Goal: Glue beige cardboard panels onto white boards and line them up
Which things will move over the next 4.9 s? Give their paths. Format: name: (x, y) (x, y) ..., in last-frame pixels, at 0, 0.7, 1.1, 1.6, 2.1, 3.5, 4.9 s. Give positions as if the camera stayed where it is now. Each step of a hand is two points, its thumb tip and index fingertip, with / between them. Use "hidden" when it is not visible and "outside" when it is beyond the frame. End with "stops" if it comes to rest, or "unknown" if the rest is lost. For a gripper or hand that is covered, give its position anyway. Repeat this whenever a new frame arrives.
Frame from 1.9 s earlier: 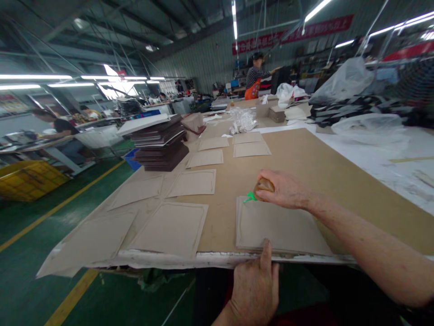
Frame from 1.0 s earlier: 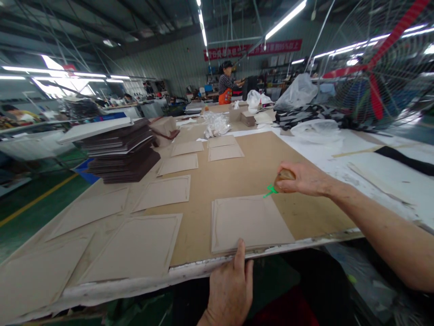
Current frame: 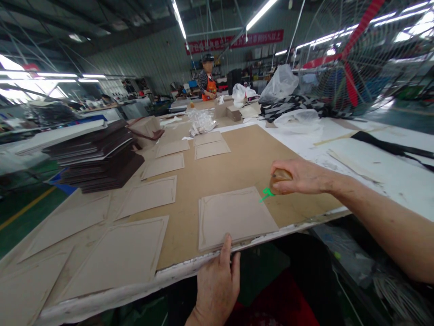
glue bottle with green nozzle: (279, 181) (304, 205) (287, 191) (329, 223) (320, 242) (312, 242) (316, 250)
left hand: (232, 254)/(228, 236) (232, 253)/(227, 235) (231, 254)/(227, 236) (234, 251)/(229, 236) (254, 234)/(254, 230) (250, 234)/(253, 233) (251, 242)/(253, 245)
right hand: (275, 187)/(276, 182) (298, 211)/(296, 203) (281, 196)/(282, 189) (322, 228)/(317, 215) (319, 226)/(298, 221) (314, 231)/(295, 221) (319, 237)/(298, 229)

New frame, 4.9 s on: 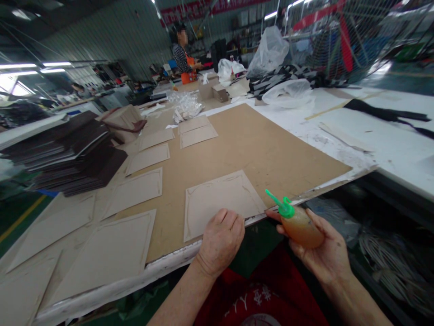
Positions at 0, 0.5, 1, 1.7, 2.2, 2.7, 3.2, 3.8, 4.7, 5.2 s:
beige cardboard panel: (221, 201) (221, 201) (221, 201) (221, 201) (221, 201) (221, 201) (221, 201) (220, 201) (178, 172) (195, 160)
left hand: (239, 226)/(241, 229) (240, 224)/(240, 230) (239, 224)/(240, 229) (243, 222)/(241, 228) (247, 216)/(242, 220) (244, 215)/(242, 223) (245, 217)/(242, 225) (239, 217)/(241, 222) (187, 169)/(192, 166) (212, 169)/(210, 167)

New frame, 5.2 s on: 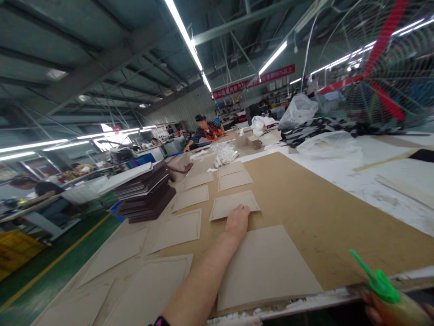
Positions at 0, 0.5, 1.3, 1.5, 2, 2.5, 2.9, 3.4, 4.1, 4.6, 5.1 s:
glue bottle with green nozzle: hidden outside (253, 286) (249, 288) (242, 280) (235, 251) (242, 292) (240, 238) (244, 227) (260, 218) (288, 213)
left hand: (250, 217)/(247, 214) (245, 206)/(245, 202) (284, 324)/(282, 292) (285, 324)/(284, 298) (285, 322)/(284, 297) (286, 324)/(284, 299) (285, 324)/(285, 301) (286, 325)/(284, 299) (283, 320)/(282, 297) (277, 318)/(281, 295) (277, 317)/(282, 295)

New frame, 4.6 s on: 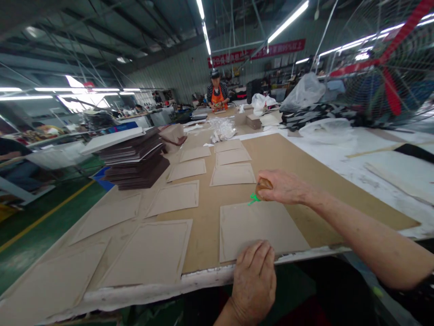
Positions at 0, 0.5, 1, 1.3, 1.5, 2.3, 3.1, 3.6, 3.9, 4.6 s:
glue bottle with green nozzle: (263, 188) (290, 186) (295, 185) (304, 186) (306, 186) (315, 202) (343, 226) (372, 232) (370, 221) (375, 223)
left hand: (271, 266)/(275, 251) (270, 266)/(275, 251) (269, 264)/(276, 250) (269, 263)/(276, 250) (269, 263)/(276, 249) (269, 263)/(276, 250) (269, 262)/(276, 249) (286, 254)/(281, 244) (291, 248)/(286, 247) (278, 246)/(281, 252)
right hand: (260, 193)/(262, 189) (283, 190)/(288, 186) (290, 188)/(292, 185) (299, 190)/(301, 186) (300, 190)/(302, 186) (308, 208)/(309, 202) (331, 227)/(328, 220) (371, 228)/(366, 218) (369, 215)/(371, 211) (374, 215)/(370, 212)

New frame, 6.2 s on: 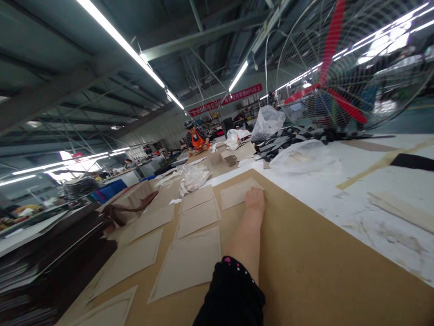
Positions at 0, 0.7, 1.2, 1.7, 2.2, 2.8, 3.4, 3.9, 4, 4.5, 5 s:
beige cardboard panel: (239, 193) (234, 184) stops
left hand: (264, 198)/(260, 194) (253, 190)/(248, 187) (259, 193)/(255, 185) outside unknown

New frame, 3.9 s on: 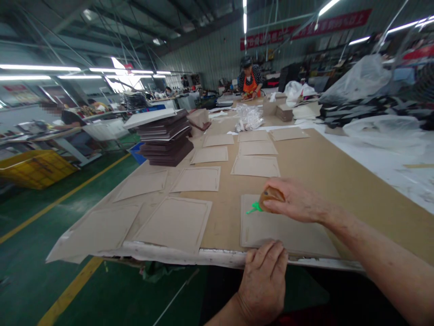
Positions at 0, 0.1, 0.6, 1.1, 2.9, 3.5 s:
glue bottle with green nozzle: (271, 199) (272, 206) (270, 185) (325, 183) hidden (394, 270)
beige cardboard panel: (285, 226) (285, 226) (285, 226) (285, 226) (285, 226) (280, 216)
left hand: (286, 274)/(288, 254) (286, 273)/(288, 253) (286, 272)/(287, 252) (279, 267)/(288, 252) (295, 255)/(296, 245) (314, 251)/(314, 243)
right hand: (266, 202)/(268, 199) (267, 208)/(268, 206) (266, 187)/(268, 184) (319, 185)/(323, 183) unknown

